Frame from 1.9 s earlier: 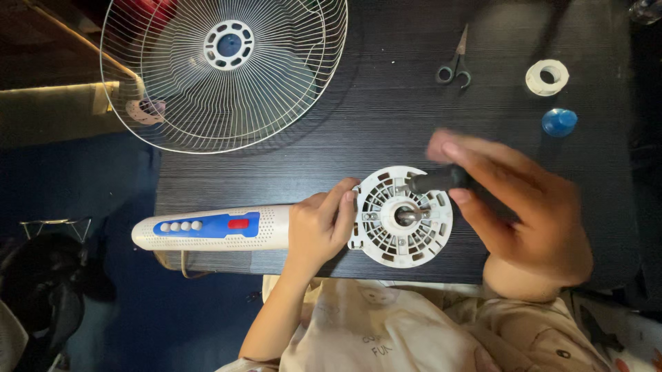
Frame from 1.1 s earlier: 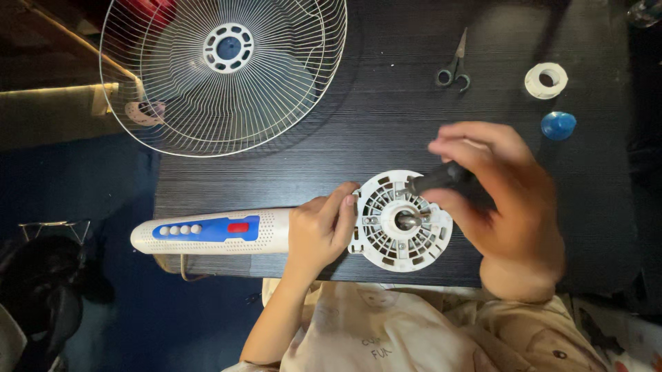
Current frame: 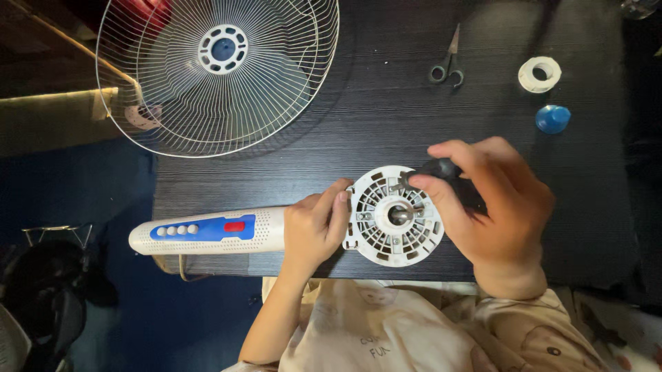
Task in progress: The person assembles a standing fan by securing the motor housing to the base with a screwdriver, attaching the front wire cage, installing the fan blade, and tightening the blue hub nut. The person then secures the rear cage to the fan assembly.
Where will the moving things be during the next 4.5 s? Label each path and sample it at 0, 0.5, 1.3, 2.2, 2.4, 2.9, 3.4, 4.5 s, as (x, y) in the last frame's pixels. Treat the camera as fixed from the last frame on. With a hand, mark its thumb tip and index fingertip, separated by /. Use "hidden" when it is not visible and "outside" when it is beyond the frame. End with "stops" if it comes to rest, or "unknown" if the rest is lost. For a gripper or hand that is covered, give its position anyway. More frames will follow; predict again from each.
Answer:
black-handled screwdriver: (429, 173) (417, 175) (459, 187) (457, 87) (457, 87) (457, 87) hidden hidden
white wire fan cage: (222, 50) (222, 50) (222, 50) (222, 50) (222, 50) (222, 50) (218, 49) (325, 14)
left hand: (343, 191)/(350, 182) (340, 189)/(347, 179) (338, 188)/(346, 179) (336, 190)/(344, 178) (335, 190)/(345, 179) (334, 191)/(331, 165) (270, 147)/(266, 111) (313, 175)/(307, 156)
right hand: (411, 169)/(437, 148) (409, 180)/(412, 153) (454, 187)/(480, 156) (451, 94)/(466, 63) (447, 98)/(468, 66) (444, 101)/(471, 63) (427, 101)/(463, 44) (481, 59)/(455, 34)

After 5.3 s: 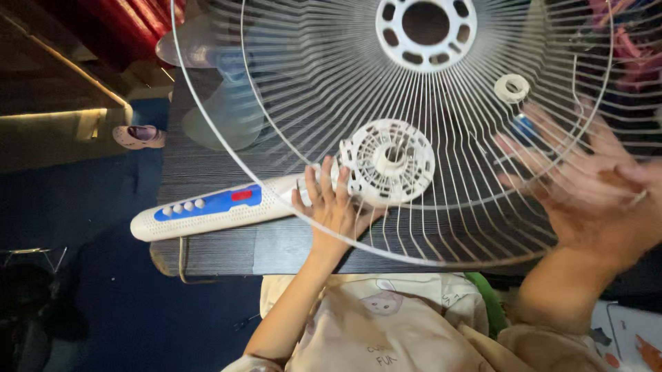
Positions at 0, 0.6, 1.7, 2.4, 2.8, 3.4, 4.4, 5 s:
white fan body with motor housing: (290, 192) (304, 171) stops
white wire fan cage: (425, 25) (405, 110) (386, 149) (390, 148) (392, 145) (404, 136) (409, 125) (406, 123)
white plastic ring nut: (511, 88) (511, 88) (511, 88) (511, 88) (511, 88) (535, 57) (425, 98) (409, 113)
left hand: (386, 211)/(341, 168) (203, 219)/(225, 169) (223, 245)/(198, 181) (236, 242)/(204, 180) (227, 252)/(201, 183) (367, 190)/(361, 116) (385, 160)/(388, 44) (380, 160)/(383, 43)
right hand: (633, 152)/(571, 94) (615, 215)/(574, 169) (613, 206)/(556, 169) (618, 195)/(534, 172) outside/(593, 155) (525, 68)/(541, 47) (438, 133)/(418, 41) (417, 143)/(396, 61)

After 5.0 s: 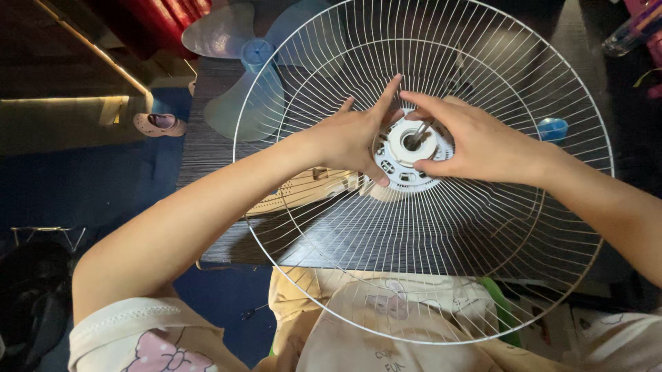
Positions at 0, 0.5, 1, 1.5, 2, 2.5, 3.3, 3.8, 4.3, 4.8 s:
left hand: (380, 186)/(393, 73) (381, 186)/(394, 73) (380, 188)/(393, 74) (379, 188)/(393, 77) (381, 188)/(393, 79) (379, 188)/(392, 80) (381, 189)/(394, 83) (387, 174)/(394, 90) (384, 170)/(405, 90) (377, 158)/(404, 94)
right hand: (419, 172)/(404, 90) (415, 169)/(421, 102) (444, 111)/(433, 100) (443, 107)/(434, 81) (451, 100)/(440, 80) (443, 104)/(429, 110) (439, 113)/(431, 108) (428, 131)/(419, 119) (437, 131)/(431, 133) (439, 143)/(432, 142)

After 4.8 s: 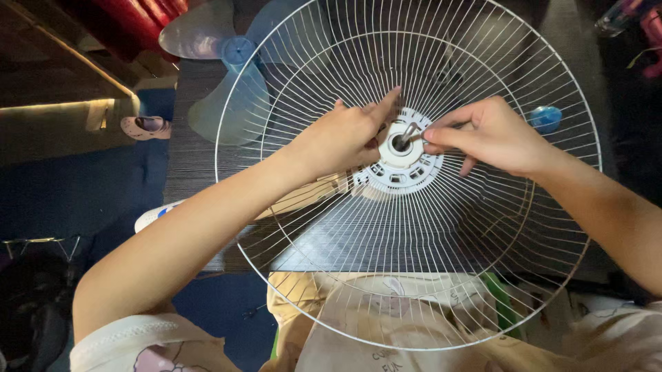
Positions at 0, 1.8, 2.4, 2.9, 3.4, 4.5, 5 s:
blue three-blade fan propeller: (238, 53) (168, 13) (411, 106) (416, 93) (416, 102) (412, 121) (407, 120)
blue hub nut: (545, 119) (545, 119) (545, 119) (545, 119) (545, 119) (534, 112) (585, 59)
left hand: (371, 154)/(396, 86) outside (398, 150)/(409, 97) (400, 137)/(410, 83) (397, 142)/(408, 89) (402, 154)/(429, 57) (399, 152)/(418, 32)
right hand: (434, 135)/(428, 134) (412, 145)/(407, 95) (537, 82)/(554, 44) (593, 68)/(607, 40) (562, 61)/(573, 36) (540, 93)/(558, 77) (582, 60)/(595, 48)

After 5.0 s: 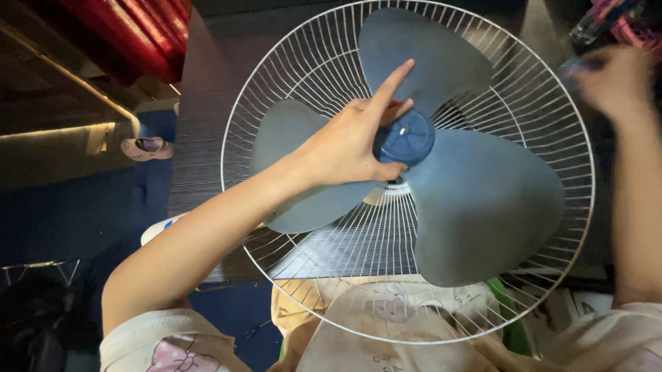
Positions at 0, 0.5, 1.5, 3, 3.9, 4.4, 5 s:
blue hub nut: (575, 70) (413, 130) (408, 134) stops
left hand: (400, 169)/(410, 59) (403, 179)/(390, 52) (401, 184)/(411, 106) (401, 183)/(411, 99) (400, 184)/(411, 101) (398, 182)/(411, 104) (400, 184)/(407, 108)
right hand: (572, 72)/(584, 60) (423, 140)/(404, 109) (406, 157)/(397, 136) (416, 150)/(430, 122) (422, 151)/(432, 135) (413, 169)/(399, 150) (404, 151)/(401, 122)

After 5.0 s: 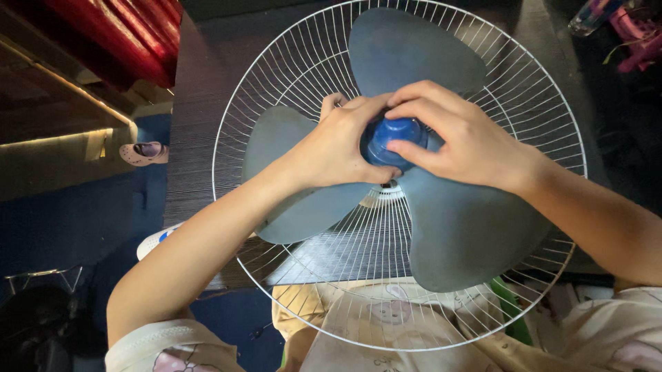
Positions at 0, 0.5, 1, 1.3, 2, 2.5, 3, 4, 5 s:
left hand: (393, 181)/(397, 102) (390, 181)/(397, 92) (388, 176)/(394, 84) (391, 179)/(395, 84) (389, 180)/(394, 90) (390, 180)/(395, 85) (390, 181)/(395, 87) (391, 181)/(396, 89) (386, 175)/(393, 75)
right hand: (396, 148)/(390, 118) (412, 149)/(393, 139) (390, 157)/(390, 143) (389, 145)/(386, 111) (392, 148)/(382, 88) (398, 138)/(398, 80) (399, 142)/(398, 89) (389, 149)/(388, 99) (389, 150)/(379, 122)

